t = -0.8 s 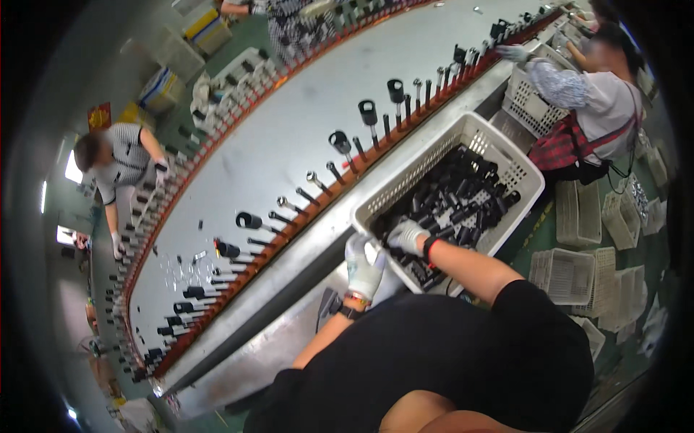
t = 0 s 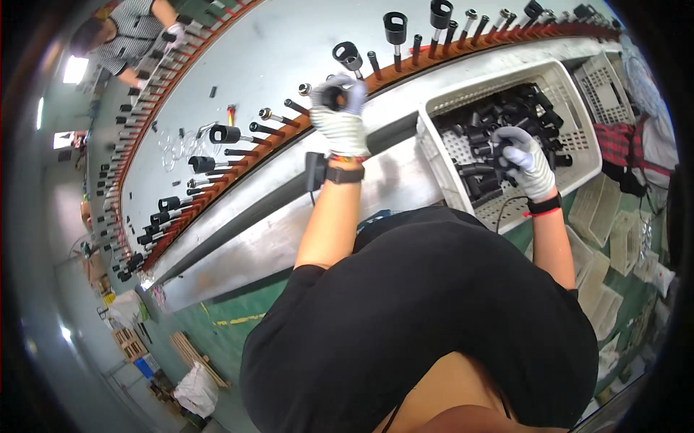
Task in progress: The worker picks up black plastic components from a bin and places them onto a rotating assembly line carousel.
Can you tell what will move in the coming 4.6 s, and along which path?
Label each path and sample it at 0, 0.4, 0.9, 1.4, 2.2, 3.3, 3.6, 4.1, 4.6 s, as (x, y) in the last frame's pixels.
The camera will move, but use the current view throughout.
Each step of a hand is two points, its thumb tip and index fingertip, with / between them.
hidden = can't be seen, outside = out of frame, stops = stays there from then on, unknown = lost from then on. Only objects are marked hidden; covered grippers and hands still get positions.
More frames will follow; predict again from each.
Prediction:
black plastic socket component: (334, 99) (250, 105) (210, 140) (210, 140) (210, 140) hidden hidden hidden hidden
black plastic socket component: (503, 155) (473, 154) (444, 159) (383, 36) (170, 188) (170, 188) (170, 188) (170, 188) hidden
black plastic socket component: hidden hidden hidden hidden (474, 129) (282, 84) (248, 119) stops
black plastic socket component: hidden hidden hidden hidden hidden (483, 29) outside outside (527, 1)
left hand: (365, 86)/(351, 82) (269, 91)/(257, 94) (417, 164)/(398, 127) (409, 42)/(401, 38) (341, 84)/(327, 82) (296, 78)/(286, 82) (266, 125)/(230, 119) unknown
right hand: (507, 154)/(498, 139) (493, 123)/(481, 112) (450, 164)/(438, 130) (509, 112)/(509, 106) (476, 139)/(467, 123) (495, 28)/(490, 23) outside (425, 15)/(425, 9) (530, 103)/(529, 105)

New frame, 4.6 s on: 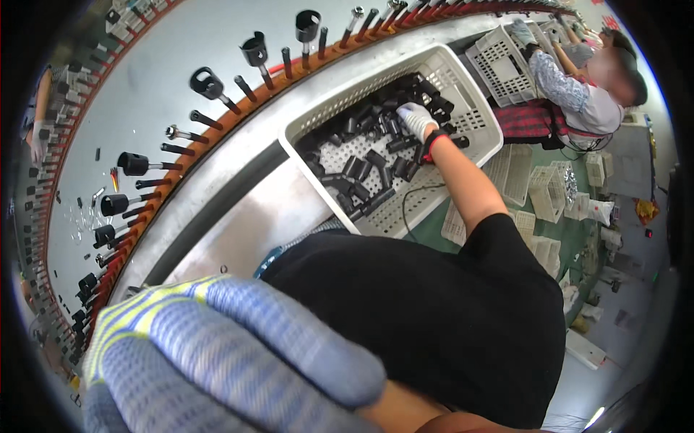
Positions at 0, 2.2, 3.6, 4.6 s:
black plastic socket component: hidden (170, 134) (105, 233) hidden
black plastic socket component: hidden (367, 67) (177, 118) hidden
left hand: outside (150, 138)/(146, 144) (297, 322)/(298, 325) (367, 221)/(362, 209)
right hand: (402, 110)/(403, 110) (337, 74)/(339, 56) (401, 187)/(386, 155) (412, 214)/(403, 192)

